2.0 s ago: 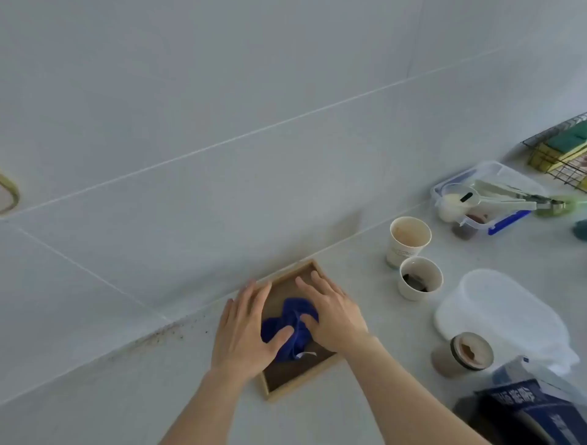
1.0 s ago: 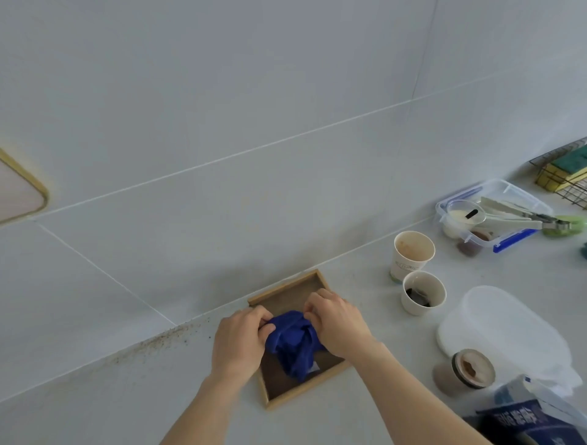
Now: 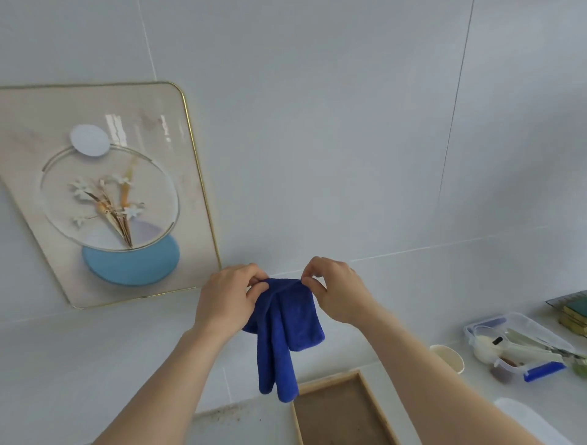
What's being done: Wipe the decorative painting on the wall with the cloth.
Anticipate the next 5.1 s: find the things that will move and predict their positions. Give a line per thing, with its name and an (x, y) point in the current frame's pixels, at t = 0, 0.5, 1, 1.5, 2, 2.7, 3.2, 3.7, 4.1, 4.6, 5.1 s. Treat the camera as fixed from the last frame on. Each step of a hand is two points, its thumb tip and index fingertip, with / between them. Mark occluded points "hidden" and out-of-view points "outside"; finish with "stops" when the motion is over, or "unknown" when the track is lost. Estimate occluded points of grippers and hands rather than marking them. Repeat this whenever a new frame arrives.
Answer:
blue cloth: (283, 327) (182, 291) (132, 283) (112, 305) (144, 224) (143, 146) (156, 162) (168, 190) (182, 216) (188, 202) (126, 84)
left hand: (262, 280)/(266, 280) (179, 227)/(184, 228) (108, 199)/(119, 194) (122, 267)/(127, 264) (81, 235)/(80, 201) (143, 180)/(117, 142) (143, 180)/(117, 145) stops
right hand: (309, 276)/(305, 280) (229, 239)/(227, 244) (192, 241)/(155, 280) (126, 246)/(131, 256) (164, 218)/(166, 195) (169, 159)/(153, 127) (172, 168)/(165, 149) (180, 197)/(173, 184) (194, 223)/(183, 211) (216, 177)/(208, 179) (141, 90)/(145, 71)

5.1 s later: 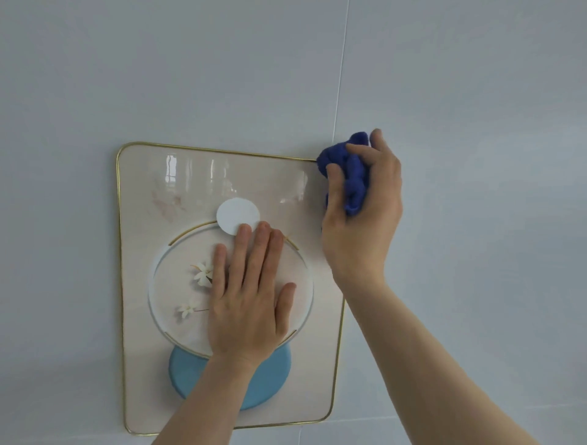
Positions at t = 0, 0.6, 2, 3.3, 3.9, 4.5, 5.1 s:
blue cloth: (347, 172) (325, 192) (346, 280) (327, 246) (192, 186) (190, 194) (201, 237)
left hand: (284, 276)/(270, 230) (283, 276)/(270, 230) (283, 275)/(269, 229) (212, 259)/(203, 206) (140, 231)/(106, 178) (132, 231)/(114, 182) (126, 229)/(112, 180)
right hand: (336, 175)/(347, 156) (296, 169)/(295, 178) (318, 276)/(316, 253) (359, 197)/(327, 203) (164, 167)/(160, 137) (148, 187)/(147, 159) (158, 244)/(159, 209)

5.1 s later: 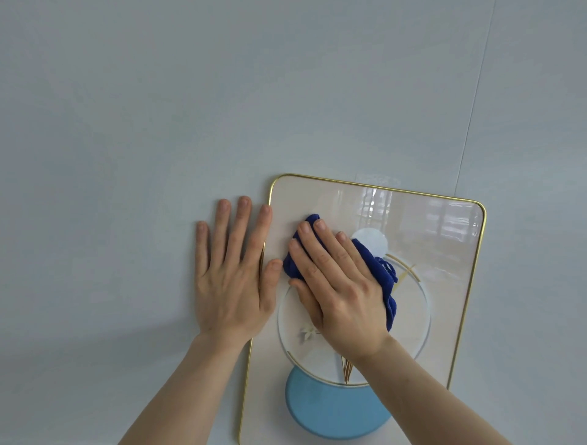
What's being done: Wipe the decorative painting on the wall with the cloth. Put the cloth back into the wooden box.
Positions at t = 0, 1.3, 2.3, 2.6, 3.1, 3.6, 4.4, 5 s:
blue cloth: (341, 264) (364, 296) (383, 358) (397, 390) outside outside outside outside
left hand: (271, 252)/(258, 205) (271, 250)/(256, 204) (276, 253)/(256, 204) (280, 255)/(256, 205) (330, 356)/(314, 312) outside/(481, 444) outside/(440, 435) outside
right hand: (298, 267)/(302, 235) (323, 301)/(316, 275) (341, 368)/(318, 348) (349, 408)/(324, 393) outside (459, 443)/(462, 417) outside outside

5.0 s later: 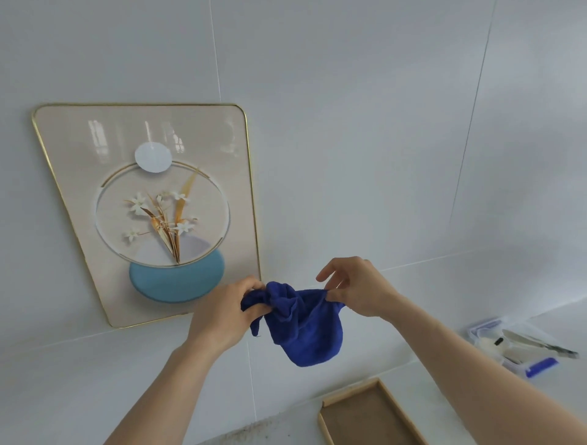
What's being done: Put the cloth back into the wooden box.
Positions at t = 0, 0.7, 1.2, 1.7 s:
blue cloth: (300, 321) (373, 376) (380, 418) outside
left hand: (268, 301)/(264, 299) (349, 364)/(348, 357) (360, 416)/(360, 400) outside/(364, 429)
right hand: (332, 295)/(321, 283) (399, 353)/(380, 349) (406, 406)/(388, 402) outside/(385, 435)

